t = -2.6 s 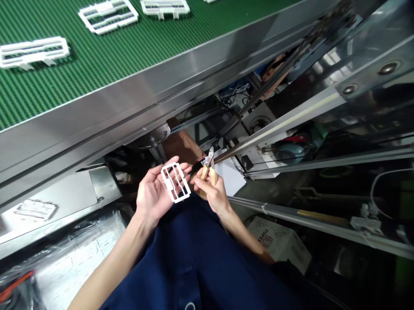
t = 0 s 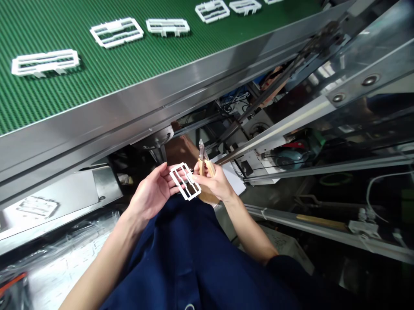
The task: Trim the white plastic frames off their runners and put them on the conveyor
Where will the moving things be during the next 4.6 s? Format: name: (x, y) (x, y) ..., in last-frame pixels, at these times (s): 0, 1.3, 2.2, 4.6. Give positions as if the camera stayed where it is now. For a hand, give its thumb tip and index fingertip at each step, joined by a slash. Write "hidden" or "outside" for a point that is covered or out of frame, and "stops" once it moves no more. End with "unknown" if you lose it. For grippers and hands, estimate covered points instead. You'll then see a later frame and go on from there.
yellow-handled cutting pliers: (204, 160) (187, 170) (187, 185) (389, 104)
white plastic frame: (185, 181) (175, 192) (168, 208) hidden
left hand: (168, 167)/(183, 167) (170, 194)/(167, 191) (167, 194)/(166, 200) (206, 143)/(212, 153)
right hand: (194, 179)/(197, 172) (180, 182)/(184, 183) (188, 194)/(186, 187) (372, 116)/(403, 83)

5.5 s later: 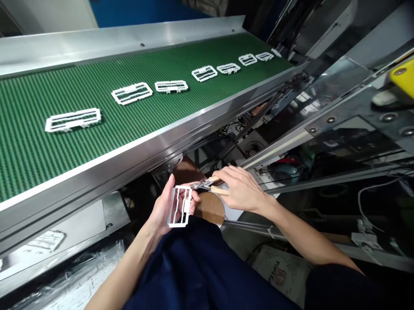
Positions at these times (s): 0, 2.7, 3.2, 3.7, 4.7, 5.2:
yellow-handled cutting pliers: (210, 184) (355, 116) (330, 119) (216, 189) (206, 177) (203, 175)
white plastic frame: (180, 207) hidden hidden hidden (163, 223) (162, 215)
white plastic frame: (73, 121) (73, 121) (73, 121) (73, 121) (179, 194) (184, 195)
right hand: (215, 189)/(214, 180) (376, 135)/(405, 95) (352, 137)/(362, 112) (218, 191)/(212, 182) (189, 190)/(194, 187) (190, 189)/(196, 188)

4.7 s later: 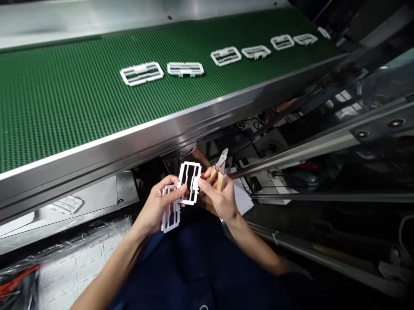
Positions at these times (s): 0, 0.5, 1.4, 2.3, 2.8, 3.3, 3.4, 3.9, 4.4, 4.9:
yellow-handled cutting pliers: (219, 170) (216, 167) (214, 172) (206, 192) (203, 201) (208, 210) (208, 210) (208, 210) (209, 209) (219, 194)
white plastic frame: (170, 209) (169, 201) (170, 191) (177, 190) hidden hidden hidden hidden hidden (179, 216)
white plastic frame: (189, 183) (194, 182) (202, 188) (193, 206) (191, 222) (193, 228) (193, 229) (195, 232) (194, 231) (187, 214)
left hand: (188, 186)/(180, 188) (185, 181)/(188, 175) (190, 175)/(191, 175) (193, 194)/(190, 199) (185, 208)/(188, 213) (177, 215)/(187, 218) (177, 217)/(186, 219) (179, 219)/(186, 221) (189, 212)/(190, 217) (186, 195)/(194, 198)
right hand: (200, 180)/(205, 178) (201, 180)/(207, 179) (206, 182)/(210, 182) (195, 202)/(199, 203) (202, 212)/(200, 205) (216, 215)/(214, 206) (218, 214)/(216, 206) (224, 211)/(217, 203) (220, 212)/(222, 209) (222, 199)/(225, 201)

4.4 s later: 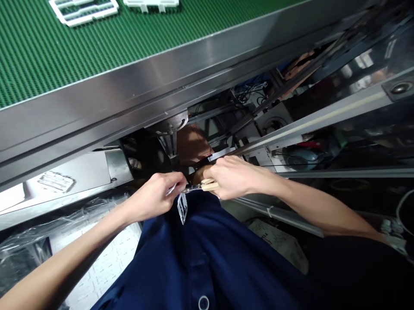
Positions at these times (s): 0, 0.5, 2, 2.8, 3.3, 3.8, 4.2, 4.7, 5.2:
yellow-handled cutting pliers: (202, 185) (214, 170) (221, 154) (207, 162) (206, 163) (202, 166) (198, 166) (213, 154) (218, 155)
white plastic frame: hidden (170, 193) (171, 193) (176, 193) (165, 191) (167, 188) (174, 184) (167, 179) (168, 175)
white plastic frame: (182, 207) (176, 191) (180, 188) (185, 188) (176, 183) (178, 179) (184, 175) (199, 162) (202, 160)
left hand: (180, 189)/(181, 193) (177, 171)/(187, 175) (179, 177)/(189, 167) (198, 193)/(192, 169) (163, 161)/(181, 160) (163, 158)/(181, 158) (180, 153)/(185, 153) (179, 156)/(175, 159) (157, 146)/(177, 148)
right hand: (214, 188)/(216, 185) (217, 176)/(221, 177) (209, 164)/(213, 167) (194, 180)/(197, 177) (194, 178)/(198, 176) (189, 179)/(194, 177) (185, 180)/(191, 174) (211, 155)/(201, 165) (212, 157)/(201, 163)

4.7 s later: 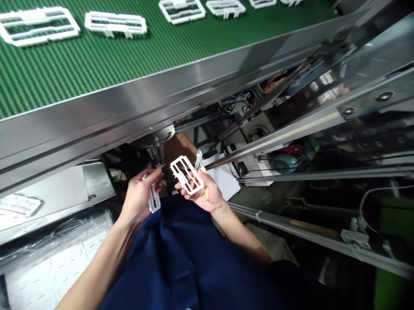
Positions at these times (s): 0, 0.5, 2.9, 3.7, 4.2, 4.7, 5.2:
yellow-handled cutting pliers: (200, 168) (205, 169) (217, 165) (206, 178) (205, 171) (199, 176) (192, 185)
white plastic frame: (153, 195) (154, 190) (118, 195) (140, 198) (142, 196) (143, 193) (147, 204)
white plastic frame: (187, 176) (190, 174) (121, 196) hidden hidden hidden (150, 207)
white plastic frame: (39, 26) (39, 26) (163, 199) (178, 195) (178, 193) (177, 195) (172, 202)
left hand: (166, 171)/(162, 173) (142, 161)/(164, 162) (155, 203)/(153, 198) (162, 193)/(158, 200) (163, 188)/(159, 198) (163, 190)/(158, 197) (163, 189)/(160, 194)
right hand: (198, 170)/(188, 179) (199, 171)/(189, 177) (199, 184)/(200, 180) (192, 192)/(198, 191) (200, 177)/(197, 186) (187, 195)/(195, 189) (180, 203)/(187, 199)

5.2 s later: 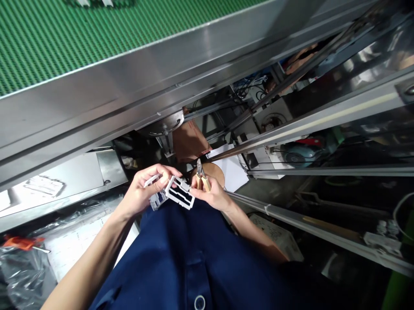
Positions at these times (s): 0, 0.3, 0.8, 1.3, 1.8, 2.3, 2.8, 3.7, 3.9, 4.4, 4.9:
yellow-handled cutting pliers: (201, 176) (200, 191) (213, 197) (218, 197) (222, 184) (214, 182) (211, 181) (210, 169) (198, 174) (198, 179) (212, 175)
white plastic frame: (156, 194) (158, 197) (173, 196) (182, 196) (173, 208) (174, 198) (171, 195) (176, 184) (178, 184) hidden hidden
white plastic frame: (158, 196) hidden hidden hidden (176, 206) (177, 198) (174, 194) (178, 183) (179, 184) hidden hidden
white plastic frame: (180, 192) (183, 211) (191, 216) (197, 219) (194, 203) (186, 197) (181, 194) (189, 178) (181, 182) (163, 177) outside
left hand: (171, 179)/(168, 184) (179, 192)/(181, 198) (193, 196)/(191, 202) (200, 194)/(195, 203) (196, 191)/(200, 182) (184, 179)/(197, 179) (181, 177)/(194, 178) (177, 157)/(188, 157) (170, 153)/(186, 158) (180, 171)/(179, 174) (74, 2)/outside
right hand: (189, 194)/(195, 190) (196, 202)/(194, 194) (220, 202)/(216, 193) (239, 195)/(237, 197) (225, 190)/(228, 190) (215, 186)/(215, 179) (216, 184)/(217, 184) (199, 184)/(205, 180) (188, 185)/(193, 184) (195, 183)/(196, 183) (207, 181)/(205, 177)

